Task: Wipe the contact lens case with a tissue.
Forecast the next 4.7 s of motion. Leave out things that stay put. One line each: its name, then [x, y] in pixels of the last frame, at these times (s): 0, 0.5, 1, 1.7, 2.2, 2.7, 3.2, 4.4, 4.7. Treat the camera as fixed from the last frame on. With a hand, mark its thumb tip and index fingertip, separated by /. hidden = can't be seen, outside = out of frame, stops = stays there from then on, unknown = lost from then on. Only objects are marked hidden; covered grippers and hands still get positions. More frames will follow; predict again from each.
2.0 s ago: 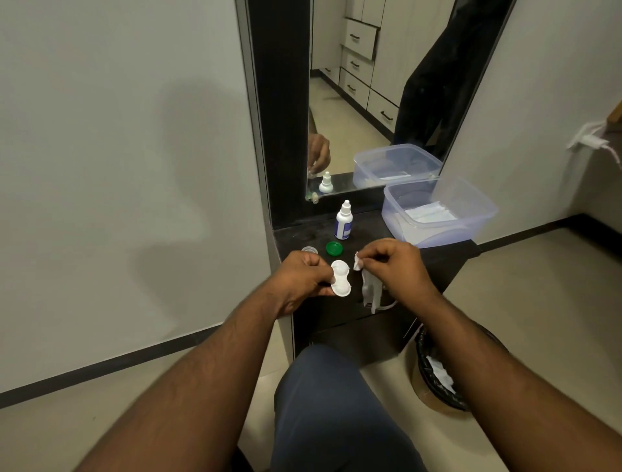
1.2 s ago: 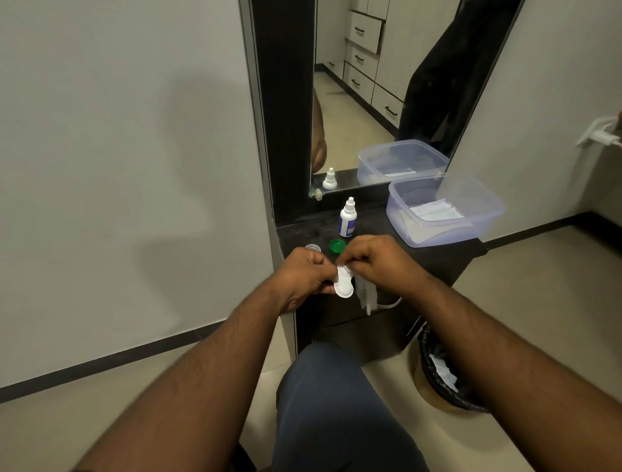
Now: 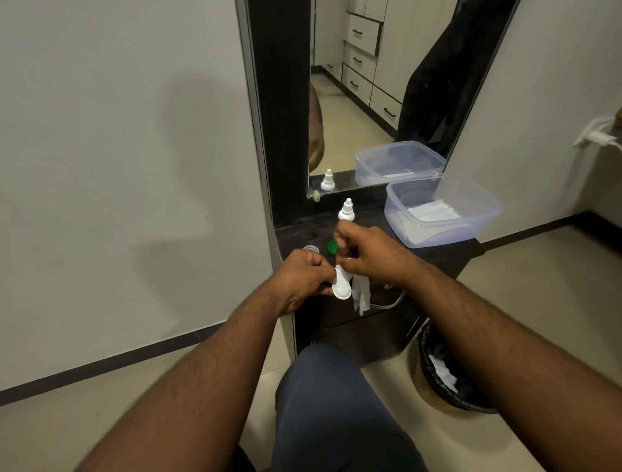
white contact lens case: [342, 282] [341, 284] [342, 281] [340, 280] [341, 287] [340, 289] [341, 268] [335, 268] [333, 268]
white tissue: [361, 292] [358, 292] [353, 297] [357, 294] [358, 297] [362, 297] [349, 290] [383, 288] [434, 292]
left hand: [336, 280]/[336, 280] [335, 278]/[336, 280] [335, 279]/[337, 279] [332, 280]/[335, 279] [334, 283]/[337, 283] [332, 283]/[336, 285] [334, 269]/[337, 266] [365, 275]/[362, 257] [424, 278]/[419, 269]
right hand: [340, 262]/[343, 249] [344, 266]/[346, 261] [353, 269]/[357, 266] [353, 270]/[359, 262] [346, 267]/[352, 258] [352, 270]/[358, 262] [357, 258]/[373, 257] [384, 261]/[395, 261] [447, 272]/[456, 269]

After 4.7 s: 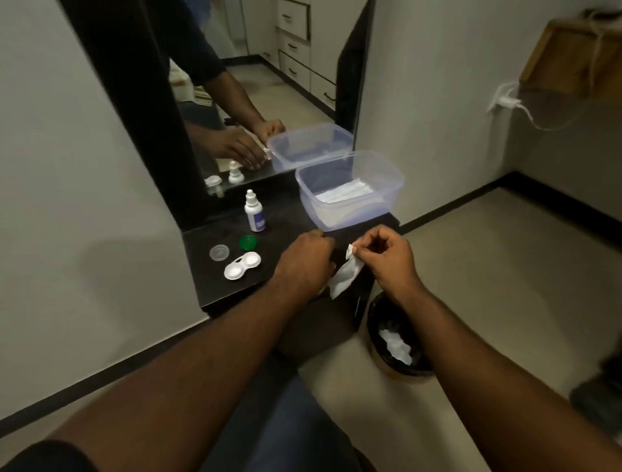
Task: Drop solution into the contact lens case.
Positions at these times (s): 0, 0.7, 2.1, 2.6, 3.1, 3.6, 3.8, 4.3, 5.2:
small white bottle cap: [251, 197] [251, 197] [250, 200] [246, 199] [246, 197] [247, 197] [243, 187] [220, 232] [211, 234]
left hand: [334, 261]/[329, 252] [336, 256]/[332, 244] [245, 201]/[249, 184] [258, 209]/[243, 172] [251, 200]/[248, 186] [246, 199]/[248, 183] [251, 188]/[244, 179] [227, 233]/[224, 227] [236, 276]/[224, 257]
right hand: [357, 251]/[362, 247] [401, 278]/[403, 277] [243, 223]/[246, 211] [254, 225]/[246, 211] [243, 223]/[247, 209] [242, 223]/[245, 210] [242, 223]/[245, 209] [247, 212]/[254, 201] [235, 211]/[245, 215]

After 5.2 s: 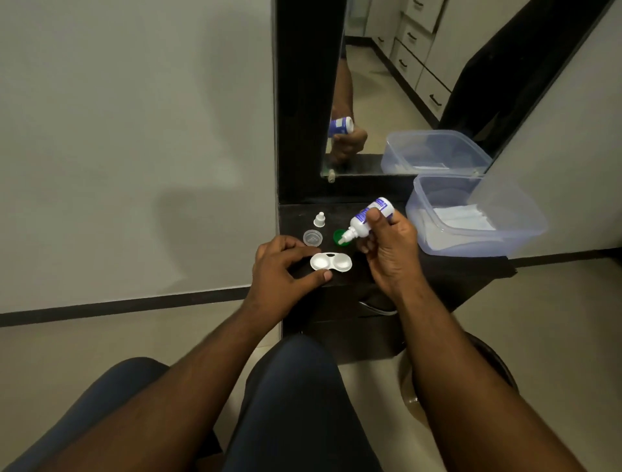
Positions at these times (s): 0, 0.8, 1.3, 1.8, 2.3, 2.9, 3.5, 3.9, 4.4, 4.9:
white solution bottle with blue label: [369, 219] [348, 230] [349, 230] [350, 230] [354, 226] [348, 228] [348, 229] [352, 227] [348, 228] [347, 229]
right hand: [360, 207]/[363, 213] [335, 228]/[348, 228] [338, 228]/[348, 226] [338, 226]/[349, 226] [350, 214]/[353, 220] [341, 219]/[343, 226] stops

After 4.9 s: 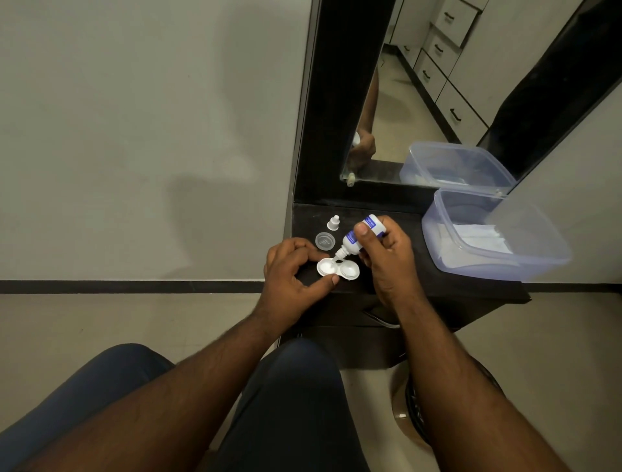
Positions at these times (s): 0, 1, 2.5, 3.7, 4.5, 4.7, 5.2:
white solution bottle with blue label: [363, 236] [362, 235] [385, 237] stops
right hand: [356, 225]/[359, 231] [354, 226]/[358, 229] [380, 224]/[383, 230] [378, 225]/[381, 228] [387, 220]/[385, 228] stops

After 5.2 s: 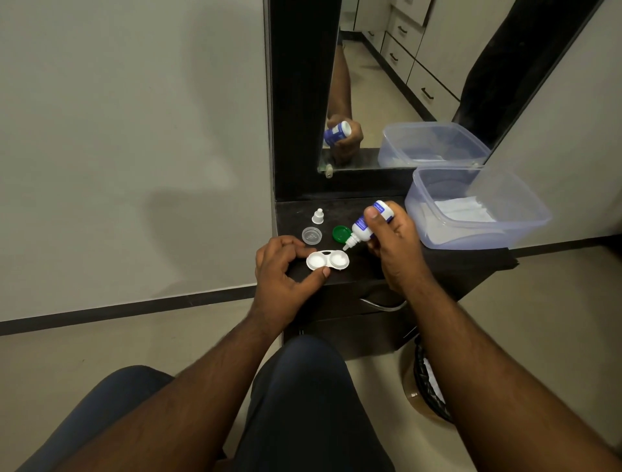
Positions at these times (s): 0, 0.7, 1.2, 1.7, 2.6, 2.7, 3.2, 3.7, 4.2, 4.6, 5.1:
white solution bottle with blue label: [371, 222] [378, 219] [373, 222] [372, 221] [369, 223] [368, 222] [372, 220] [351, 222] [352, 222] [372, 223] [376, 216]
right hand: [367, 207]/[366, 215] [377, 204]/[374, 211] [369, 206]/[369, 211] [369, 205]/[368, 211] [363, 209]/[365, 213] [363, 208]/[365, 214] [367, 208]/[370, 211] [343, 211]/[346, 219] [345, 211]/[349, 215] [364, 211]/[368, 215] [366, 209]/[373, 211]

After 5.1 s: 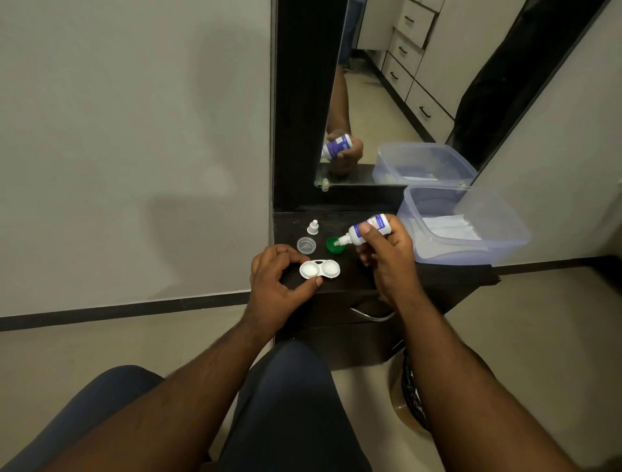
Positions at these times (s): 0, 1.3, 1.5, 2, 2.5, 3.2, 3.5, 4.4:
small white bottle cap: [313, 228] [325, 200] [347, 195] [356, 210] [359, 209] [364, 206] [360, 216] [370, 204]
left hand: [320, 279]/[309, 263] [333, 203]/[331, 198] [358, 197]/[354, 196] [362, 212]/[361, 200] [374, 213]/[353, 176] [377, 206]/[362, 205] [363, 216]/[367, 209] [306, 260]/[329, 221]
right hand: [357, 224]/[364, 226] [350, 242]/[362, 220] [349, 243]/[358, 220] [353, 241]/[360, 220] [355, 238]/[363, 216] [354, 236]/[363, 214] [349, 243]/[355, 214] [357, 241]/[363, 224]

